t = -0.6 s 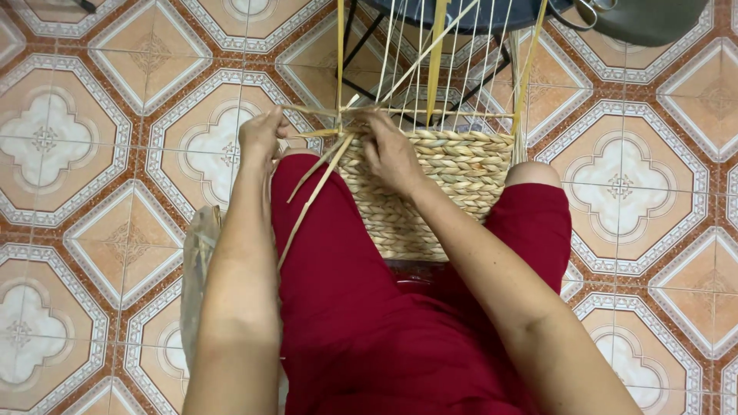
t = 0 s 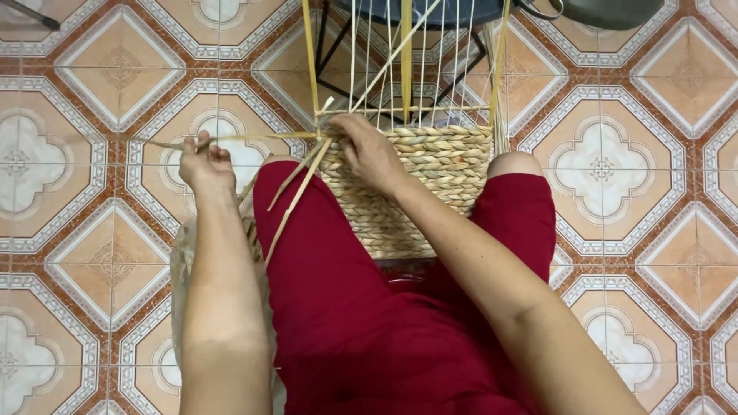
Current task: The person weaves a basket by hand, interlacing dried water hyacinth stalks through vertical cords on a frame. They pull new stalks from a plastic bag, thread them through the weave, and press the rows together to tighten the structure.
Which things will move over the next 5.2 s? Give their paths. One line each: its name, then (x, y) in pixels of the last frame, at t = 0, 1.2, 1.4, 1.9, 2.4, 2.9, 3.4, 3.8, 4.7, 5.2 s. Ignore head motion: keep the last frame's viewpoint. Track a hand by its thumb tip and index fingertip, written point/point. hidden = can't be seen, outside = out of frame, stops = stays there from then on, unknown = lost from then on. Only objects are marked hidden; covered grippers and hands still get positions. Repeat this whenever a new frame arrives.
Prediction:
wide dried water hyacinth stalk: (219, 138) (213, 111) (251, 126) (273, 119) (300, 115) (298, 113) (289, 119) (268, 116) (266, 118) (238, 84)
thin dried water hyacinth stalk: (295, 201) (217, 154) hidden hidden hidden hidden hidden hidden hidden hidden
left hand: (184, 143)/(191, 137) (307, 132)/(312, 129) (315, 134)/(319, 125) (328, 127)/(334, 130) (326, 128)/(325, 125) (317, 118)/(327, 122) (315, 119)/(324, 120) (311, 118)/(320, 120) (314, 121)/(320, 119) (309, 127)/(312, 109)
right hand: (345, 140)/(326, 125) (300, 125)/(302, 123) (308, 124)/(304, 124) (342, 119)/(331, 111) (344, 116)/(350, 107) (345, 122)/(343, 117) (344, 120)/(342, 114) (333, 129)/(337, 114) (327, 126)/(339, 114) (332, 130)/(344, 127)

